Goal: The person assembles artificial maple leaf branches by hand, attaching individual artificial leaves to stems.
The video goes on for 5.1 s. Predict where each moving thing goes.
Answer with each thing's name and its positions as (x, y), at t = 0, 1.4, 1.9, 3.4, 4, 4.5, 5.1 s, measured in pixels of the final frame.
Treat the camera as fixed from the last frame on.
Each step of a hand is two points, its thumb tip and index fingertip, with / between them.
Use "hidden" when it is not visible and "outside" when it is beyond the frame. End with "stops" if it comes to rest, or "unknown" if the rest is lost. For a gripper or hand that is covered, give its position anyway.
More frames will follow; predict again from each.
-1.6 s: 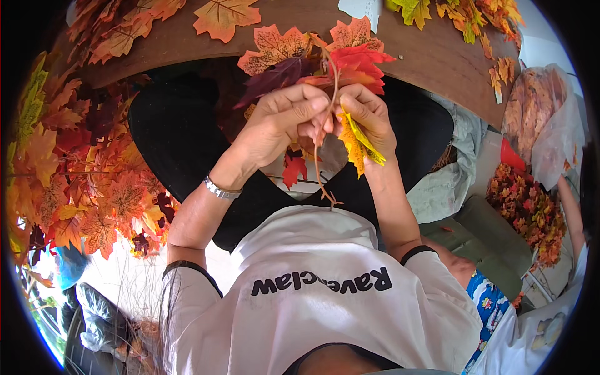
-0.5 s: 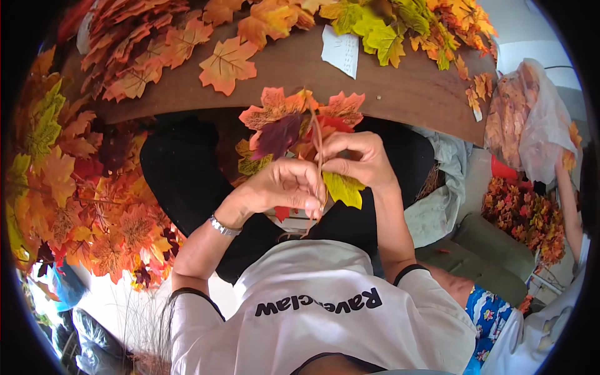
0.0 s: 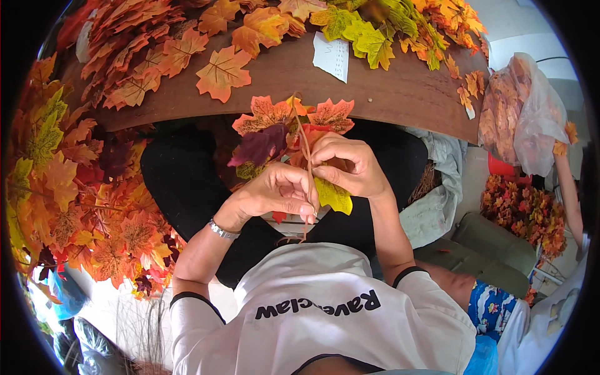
brown stem garland with maple leaves: (308, 164) (297, 151) (297, 146) (285, 183) (287, 165) (278, 172) (229, 125)
yellow-green maple leaf pair: (331, 192) (325, 127) (327, 129) (266, 127) (304, 209) (281, 183) (280, 159)
salmon maple leaf pair: (223, 71) (223, 71) (223, 71) (223, 71) (223, 71) (223, 71) (252, 90)
left hand: (310, 213)/(309, 206) (297, 150)/(293, 155) (290, 149)/(302, 152) (264, 175)/(257, 152) (280, 178)/(292, 165) (274, 196)/(279, 182) (225, 125)/(229, 114)
right hand: (316, 173)/(317, 166) (308, 206)/(303, 192) (337, 190)/(323, 193) (375, 186)/(326, 182) (329, 53)/(284, 57) (209, 50)/(210, 40) (261, 119)/(256, 116)

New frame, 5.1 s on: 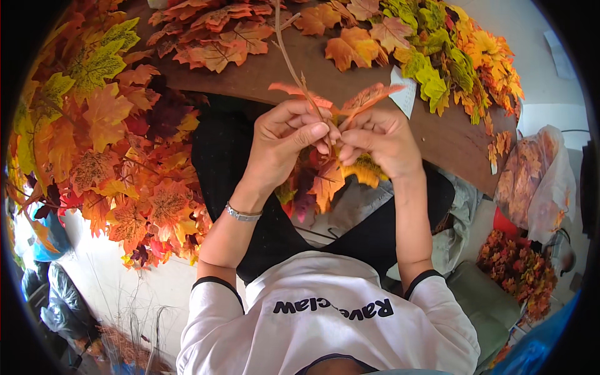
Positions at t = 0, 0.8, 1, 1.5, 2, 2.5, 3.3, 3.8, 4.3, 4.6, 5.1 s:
brown stem garland with maple leaves: (323, 127) (355, 154) (353, 155) (354, 156) (354, 157) (354, 160) (344, 156) (338, 145) (333, 147) (336, 151) (342, 139)
yellow-green maple leaf pair: (363, 171) (361, 202) (360, 202) (361, 203) (363, 205) (368, 210) (359, 194) (351, 176) (353, 191) (346, 187) (359, 169)
salmon maple leaf pair: (342, 101) (360, 96) (358, 96) (358, 96) (360, 100) (368, 107) (368, 132) (354, 125) (358, 149) (358, 155) (364, 126)
left hand: (322, 125)/(325, 116) (355, 152)/(351, 136) (354, 153)/(351, 137) (355, 154)/(352, 138) (354, 153)/(352, 138) (353, 152)/(353, 138) (353, 144)/(350, 134) (336, 135)/(329, 124) (335, 147)/(331, 143) (337, 151)/(331, 150) (341, 130)/(338, 127)
right hand: (350, 131)/(343, 126) (377, 136)/(367, 142) (378, 137)/(366, 143) (376, 139)/(364, 143) (373, 148)/(362, 150) (376, 152)/(363, 147) (368, 155)/(358, 131) (386, 104)/(376, 101) (377, 11)/(383, 9) (402, 1)/(399, 3) (450, 5)/(447, 6)

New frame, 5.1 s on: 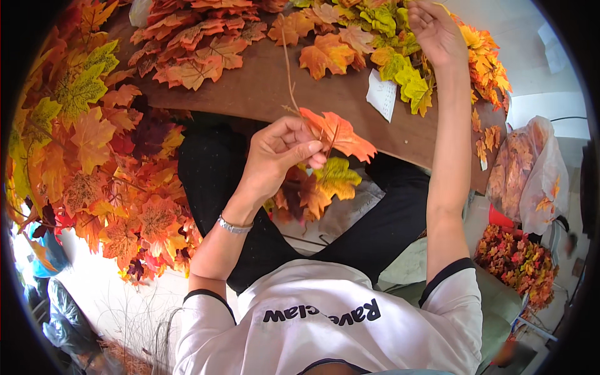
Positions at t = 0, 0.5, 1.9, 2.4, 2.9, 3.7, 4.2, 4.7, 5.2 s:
brown stem garland with maple leaves: (317, 150) (316, 171) (320, 159) (324, 151) (294, 182) (305, 186) (316, 179) (318, 180) (290, 140)
yellow-green maple leaf pair: (336, 178) (332, 200) (321, 205) (320, 192) hidden hidden hidden hidden (300, 175)
orange-yellow maple leaf pair: hidden (307, 126) (352, 131) (349, 123) (329, 178) (320, 177) (335, 191) (335, 192) (316, 140)
dark-speckled coral maple leaf pair: hidden hidden hidden hidden (186, 73) (186, 73) (189, 73) (198, 54) (300, 78)
left hand: (315, 141)/(312, 138) (317, 153)/(319, 141) (323, 153)/(322, 141) (316, 151)/(319, 137) (308, 183)/(305, 181) (311, 194)/(314, 184) (322, 201)/(322, 189) (319, 198)/(322, 186) (287, 134)/(287, 127)
right hand: (424, 2)/(421, 3) (344, 130)/(333, 131) (341, 144)/(327, 151) (337, 145)/(321, 140) (324, 158)/(308, 167) (209, 46)/(214, 42) (209, 56)/(215, 49) (227, 57)/(226, 47) (310, 77)/(308, 65)

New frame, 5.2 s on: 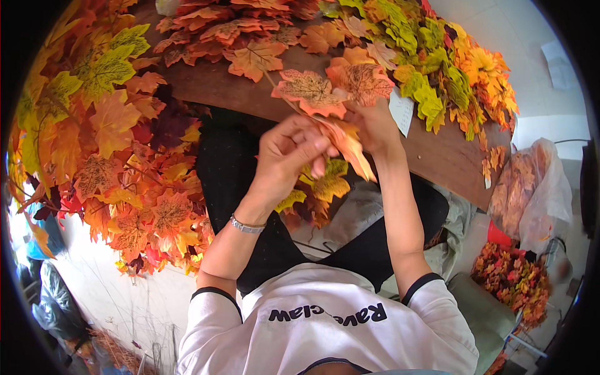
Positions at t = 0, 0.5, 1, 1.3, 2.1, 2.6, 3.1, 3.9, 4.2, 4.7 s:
brown stem garland with maple leaves: (323, 145) (330, 167) (350, 162) (347, 166) (345, 170) (342, 167) (344, 173) (282, 164) (62, 297) (104, 311)
yellow-green maple leaf pair: (330, 180) (339, 190) (348, 199) (343, 201) (348, 202) (347, 198) (341, 202) (251, 287) (146, 368) (205, 345)
dark-speckled coral maple leaf pair: (336, 87) (395, 161) (386, 129) (377, 123) (369, 138) (360, 137) (370, 143) (293, 92) hidden hidden
left hand: (322, 140)/(322, 133) (343, 147)/(338, 144) (352, 155)/(348, 152) (351, 157)/(346, 155) (345, 154)/(340, 149) (343, 152)/(338, 148) (345, 153)/(340, 151) (272, 148)/(268, 137) unknown
right hand: (344, 87)/(341, 76) (433, 163)/(412, 144) (373, 145)/(369, 139) (369, 147)/(361, 143) (364, 158)/(357, 157) (355, 156)/(349, 156) (362, 162)/(354, 159) (378, 146)/(366, 142) (281, 176)/(282, 141) (307, 180)/(305, 161)

